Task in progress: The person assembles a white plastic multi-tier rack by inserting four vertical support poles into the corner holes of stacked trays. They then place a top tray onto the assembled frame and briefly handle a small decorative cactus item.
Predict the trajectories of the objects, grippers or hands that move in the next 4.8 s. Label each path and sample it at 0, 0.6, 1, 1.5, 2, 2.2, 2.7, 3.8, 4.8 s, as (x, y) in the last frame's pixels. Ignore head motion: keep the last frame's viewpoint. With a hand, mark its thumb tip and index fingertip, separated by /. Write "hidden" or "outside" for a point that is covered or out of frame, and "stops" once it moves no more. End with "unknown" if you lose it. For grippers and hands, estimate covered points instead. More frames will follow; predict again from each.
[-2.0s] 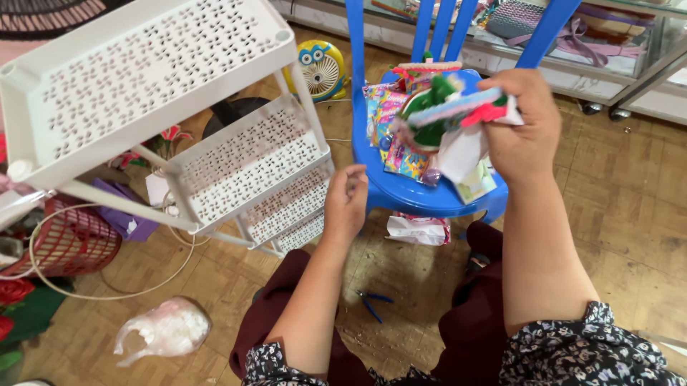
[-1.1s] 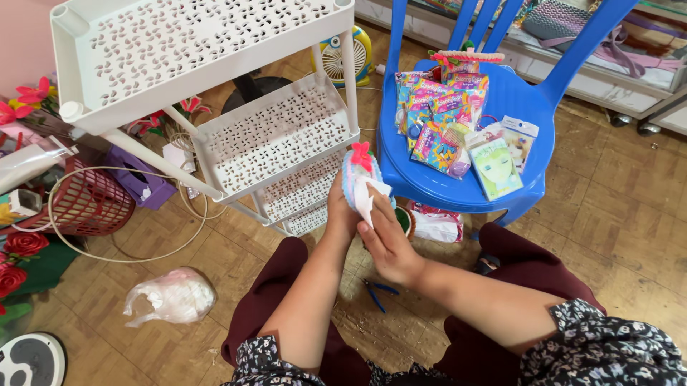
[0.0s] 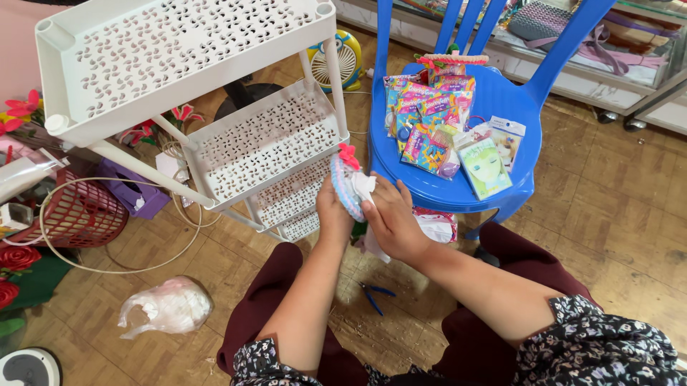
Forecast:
pipe-cleaner flower mirror with green pot base: (351, 193) (357, 195) (381, 196) (382, 194) (379, 194) (379, 194) (377, 191) (381, 199) (356, 202)
white wiping tissue: (367, 204) (415, 161) (430, 144) (433, 138) (433, 138) (433, 138) (433, 138) (437, 115) (385, 183)
left hand: (347, 177)/(351, 166) (339, 172)/(346, 162) (366, 172)/(377, 167) (368, 173)/(375, 163) (371, 175)/(373, 164) (372, 176)/(373, 162) (372, 174)/(372, 160) (363, 169)/(364, 146) (358, 182)/(366, 167)
right hand: (367, 205)/(357, 189) (433, 125)/(437, 118) (458, 117)/(478, 91) (521, 307)/(527, 312) (503, 316)/(506, 314) (505, 318)/(505, 313) (507, 320)/(503, 310) (425, 150)/(437, 136) (370, 222)/(367, 191)

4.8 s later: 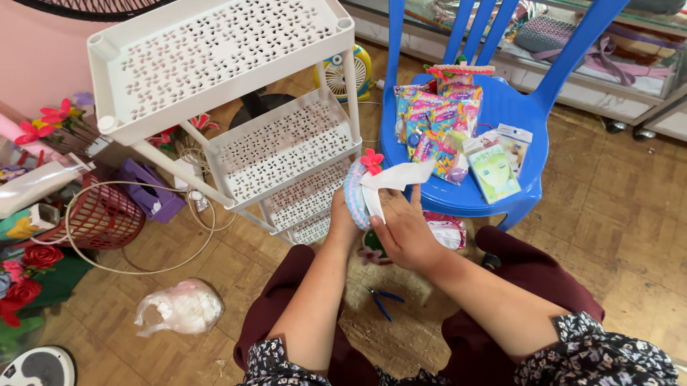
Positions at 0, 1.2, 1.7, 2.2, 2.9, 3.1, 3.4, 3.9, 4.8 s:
pipe-cleaner flower mirror with green pot base: (362, 202) (368, 205) (383, 225) (382, 227) (382, 185) (394, 183) (395, 194) (393, 200) (391, 186)
white wiping tissue: (391, 182) (400, 160) (391, 171) (385, 179) (408, 165) (426, 152) (429, 145) (408, 153) (434, 154)
left hand: (364, 181)/(372, 168) (361, 176)/(363, 151) (382, 191)/(391, 180) (383, 198)/(392, 190) (367, 181)/(376, 183) (379, 189)/(384, 183) (370, 182)/(368, 170) (384, 188)/(388, 183) (369, 179)/(371, 178)
right hand: (375, 219)/(373, 190) (429, 180)/(429, 171) (401, 180)/(401, 161) (398, 173)/(398, 170) (405, 162)/(407, 156) (427, 150)/(416, 131) (429, 152)/(407, 143) (419, 158)/(423, 148) (437, 159)/(440, 150)

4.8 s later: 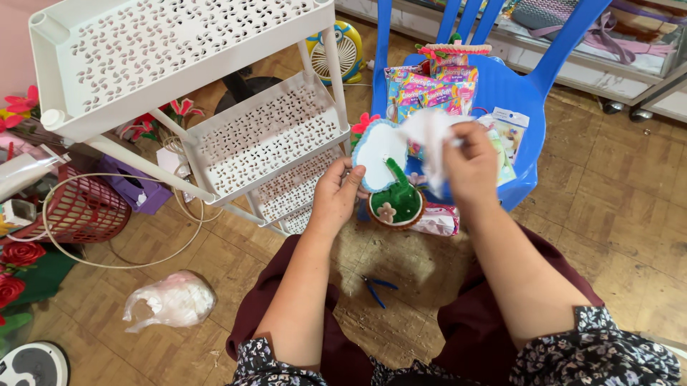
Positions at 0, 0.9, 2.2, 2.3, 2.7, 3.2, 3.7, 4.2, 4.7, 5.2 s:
pipe-cleaner flower mirror with green pot base: (386, 174) (375, 155) (341, 143) (343, 146) (352, 161) (354, 156) (360, 156) (361, 154) (360, 152) (353, 143)
white wiping tissue: (432, 139) (396, 184) (397, 186) (446, 124) (436, 125) (430, 187) (416, 199) (415, 200) (414, 200) (406, 206)
left hand: (363, 167)/(365, 165) (355, 162)/(358, 160) (345, 172)/(349, 159) (345, 171)/(350, 161) (358, 179)/(366, 176) (354, 177)/(360, 172) (354, 180)/(360, 170) (353, 179)/(359, 172) (352, 179)/(358, 172) (348, 175)/(355, 168)
right hand: (434, 145)/(438, 136) (396, 187)/(400, 169) (421, 189)/(400, 166) (459, 159)/(475, 126) (447, 146)/(434, 127) (414, 178)/(409, 167) (394, 191)/(394, 180) (397, 193)/(391, 182) (395, 194)/(391, 183) (396, 196)/(396, 185)

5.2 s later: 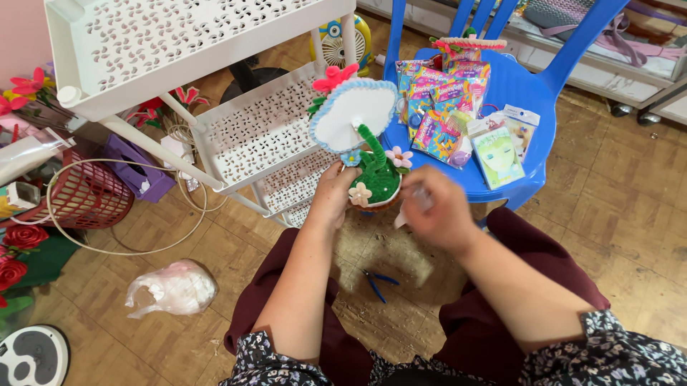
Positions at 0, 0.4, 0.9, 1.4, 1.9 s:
pipe-cleaner flower mirror with green pot base: (363, 139) (374, 141) (372, 144) (384, 164) (416, 196)
white wiping tissue: (415, 204) (427, 202) (441, 201) (455, 199) hidden
left hand: (357, 171)/(364, 165) (367, 173)/(371, 163) (365, 174)/(367, 161) (372, 191)/(381, 182) (390, 210)/(397, 211)
right hand: (406, 194)/(407, 182) (376, 203)/(377, 190) (380, 196)/(381, 188) (436, 154)/(433, 142) (395, 207)/(387, 171)

